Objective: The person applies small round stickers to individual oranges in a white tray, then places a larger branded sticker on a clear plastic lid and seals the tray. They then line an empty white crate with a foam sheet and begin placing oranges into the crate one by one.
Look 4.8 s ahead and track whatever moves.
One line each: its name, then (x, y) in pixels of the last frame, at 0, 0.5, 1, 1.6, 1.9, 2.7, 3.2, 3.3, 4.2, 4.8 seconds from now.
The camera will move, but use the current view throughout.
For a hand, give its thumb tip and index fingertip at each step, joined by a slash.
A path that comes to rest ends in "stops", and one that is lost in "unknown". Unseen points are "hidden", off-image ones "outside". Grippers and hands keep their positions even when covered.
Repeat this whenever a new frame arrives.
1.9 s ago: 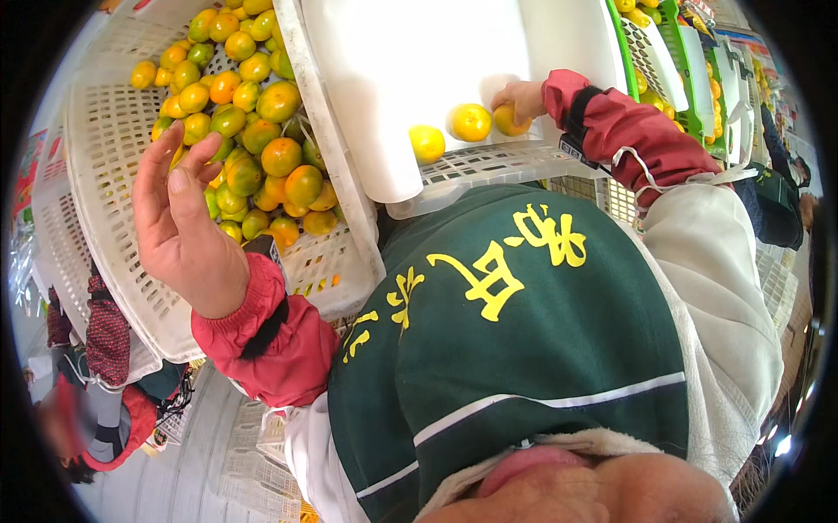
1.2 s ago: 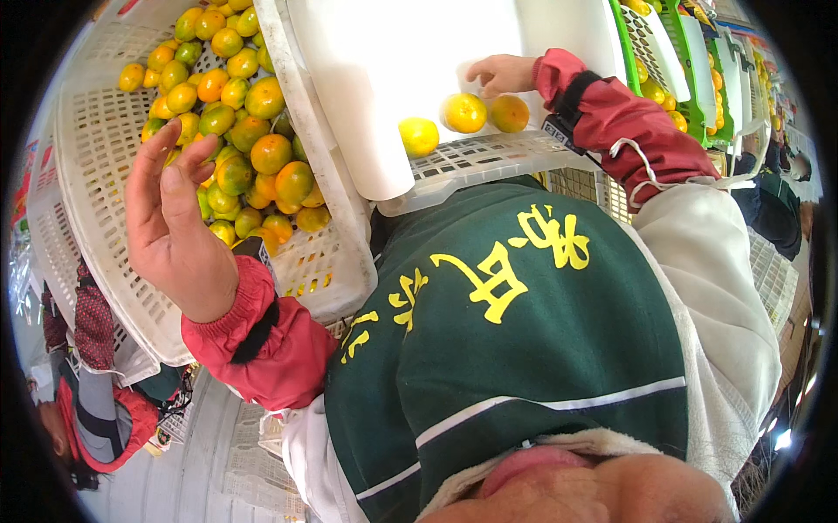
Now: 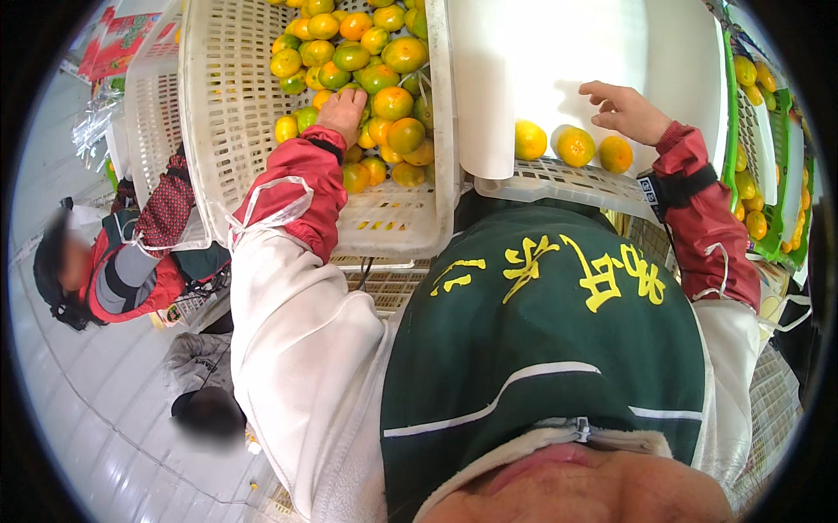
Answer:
green mandarin with orange patch: hidden (433, 40) (561, 26) (581, 78) (575, 72) (549, 116) (551, 102) stops
yellow-green mandarin: (405, 55) (405, 55) (405, 55) (405, 55) (405, 55) (405, 55) (405, 55) (405, 55) (498, 3) (589, 94)
left hand: (360, 123)/(360, 95) (474, 56)/(436, 23) (538, 98)/outside (241, 106)/(248, 85) (230, 109)/(239, 89) (311, 127)/(312, 103) (369, 71)/(378, 44) (366, 83)/(386, 56) outside (413, 56)/(402, 31)
right hand: (597, 117)/(581, 89) (594, 68)/outside (568, 36)/outside (590, 54)/(558, 61) (580, 45)/(550, 61) (570, 127)/(544, 89) (579, 98)/(568, 69) (581, 100)/(570, 72) (479, 2)/outside (593, 110)/(579, 72)

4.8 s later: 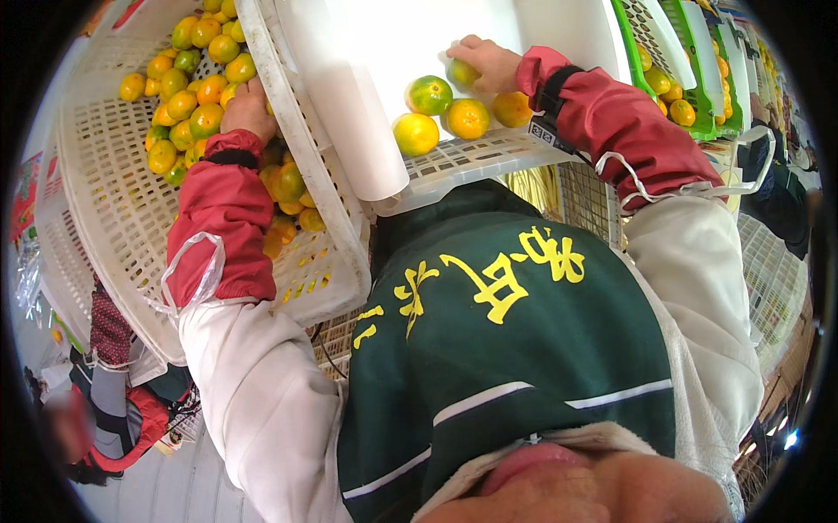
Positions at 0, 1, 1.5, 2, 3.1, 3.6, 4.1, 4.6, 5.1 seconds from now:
golden yellow mandarin: hidden (453, 14) (504, 51) (522, 77) (515, 77) stops
green and yellow mandarin: hidden hidden hidden hidden hidden (159, 208) (274, 36) (425, 37) (434, 58)
yellow mandarin with green tinge: hidden hidden (286, 185) (286, 185) hidden (182, 302) (169, 326) (129, 210) (114, 215)
left hand: (280, 107)/(262, 86) (448, 52)/outside (136, 191)/(115, 178) (113, 224)/(108, 198) (310, 161)/(303, 120) (152, 243)/(188, 167) (177, 136)/(145, 66) (107, 243)/(119, 179) (108, 223)/(123, 169)
right hand: (474, 85)/(447, 54) outside (508, 58)/(488, 41) (532, 83)/(513, 64) (489, 55)/(466, 29) (403, 9)/outside (291, 29)/outside (413, 42)/(411, 21) (438, 49)/(425, 33)

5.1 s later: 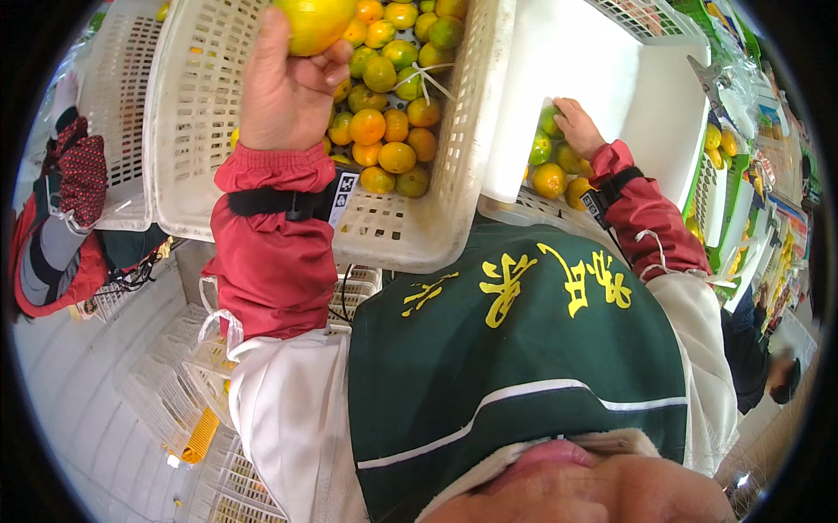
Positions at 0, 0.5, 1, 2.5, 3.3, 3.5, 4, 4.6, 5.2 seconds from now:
yellow mandarin with green tinge: (314, 17) (593, 37) (602, 126) (592, 141) stops
yellow-green mandarin: hidden hidden hidden hidden hidden (361, 21) (582, 36) (565, 69) hidden
left hand: (266, 22)/outside (537, 37)/outside (419, 83)/(423, 65) (208, 310)/(206, 319) (351, 51)/(365, 22) (373, 34)/(366, 6) (508, 7)/outside (399, 64)/(403, 49) (287, 17)/outside
right hand: (556, 115)/(554, 96) (598, 49)/outside (596, 133)/(594, 107) (624, 78)/(618, 51) (643, 180)/(643, 159) (638, 173)/(636, 150) (633, 57)/outside (553, 76)/(568, 54) (502, 127)/(503, 96)

